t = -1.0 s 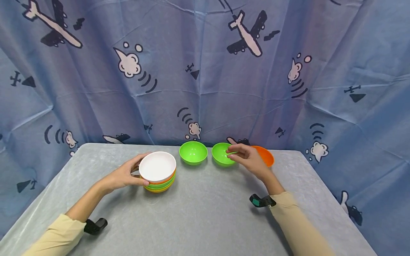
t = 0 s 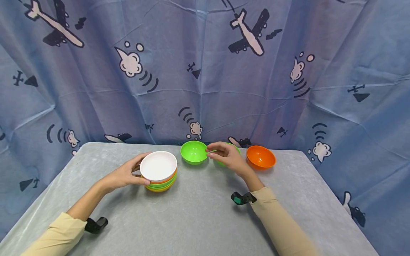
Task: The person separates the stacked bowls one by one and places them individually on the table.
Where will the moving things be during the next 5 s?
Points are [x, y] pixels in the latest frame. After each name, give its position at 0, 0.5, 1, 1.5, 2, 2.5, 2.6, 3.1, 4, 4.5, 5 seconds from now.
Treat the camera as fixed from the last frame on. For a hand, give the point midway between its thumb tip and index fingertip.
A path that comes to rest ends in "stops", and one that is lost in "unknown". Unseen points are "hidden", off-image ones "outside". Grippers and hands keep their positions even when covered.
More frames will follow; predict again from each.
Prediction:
white plastic bowl: [158, 166] [158, 166] [158, 166] [158, 166] [158, 166] [159, 166] [159, 166] [159, 165] [160, 159] [168, 154] [186, 150]
right hand: [215, 152] [204, 154] [193, 156] [183, 160] [175, 164] [172, 164] [172, 164] [172, 162] [174, 157] [181, 151] [198, 148]

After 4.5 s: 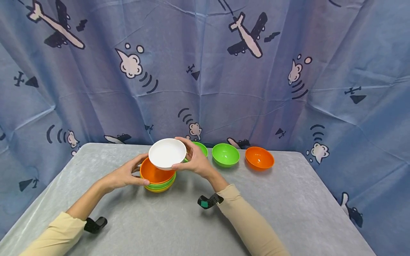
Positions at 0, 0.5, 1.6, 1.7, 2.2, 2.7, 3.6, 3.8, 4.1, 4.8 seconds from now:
white plastic bowl: [167, 154] [185, 150] [213, 151] [217, 151] [236, 153] [252, 153] [281, 154] [285, 156] [291, 156] [294, 159]
right hand: [180, 152] [197, 148] [225, 150] [229, 150] [247, 153] [264, 153] [291, 155] [296, 156] [303, 157] [305, 158]

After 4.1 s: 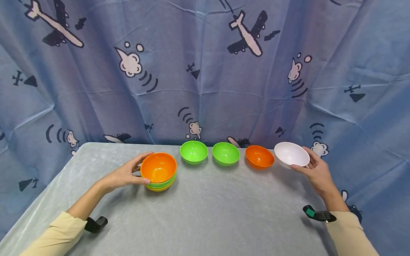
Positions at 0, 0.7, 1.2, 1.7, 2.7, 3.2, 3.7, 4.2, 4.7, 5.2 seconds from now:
right hand: [303, 155] [305, 156] [304, 162] [305, 163] [302, 155] [292, 154] [281, 153] [270, 150] [255, 146] [241, 145]

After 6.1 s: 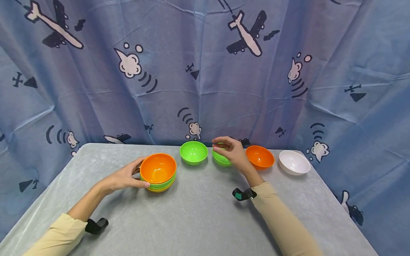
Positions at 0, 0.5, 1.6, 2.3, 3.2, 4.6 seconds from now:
orange plastic bowl: [158, 169] [158, 169] [158, 169] [158, 169] [158, 168] [188, 157]
right hand: [221, 145] [207, 147] [177, 164] [170, 167] [169, 167] [197, 155]

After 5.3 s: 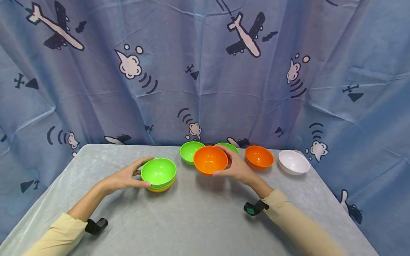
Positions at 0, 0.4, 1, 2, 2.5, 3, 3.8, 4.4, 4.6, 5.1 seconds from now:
orange plastic bowl: [211, 161] [221, 163] [244, 168] [274, 179] [278, 181] [291, 185] [306, 189] stops
right hand: [220, 159] [230, 162] [253, 167] [281, 177] [287, 179] [299, 183] [316, 187] [317, 189] [319, 185] [322, 174]

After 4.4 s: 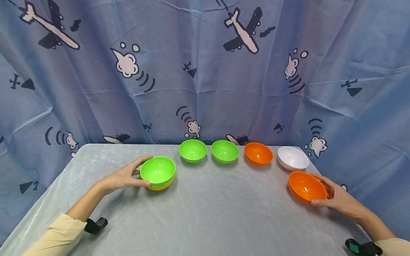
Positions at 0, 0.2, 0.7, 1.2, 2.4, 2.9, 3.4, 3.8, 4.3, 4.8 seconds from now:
right hand: [316, 185] [318, 181] [321, 170] [312, 163] [267, 152] [255, 151] [242, 151] [229, 152] [212, 153] [198, 156]

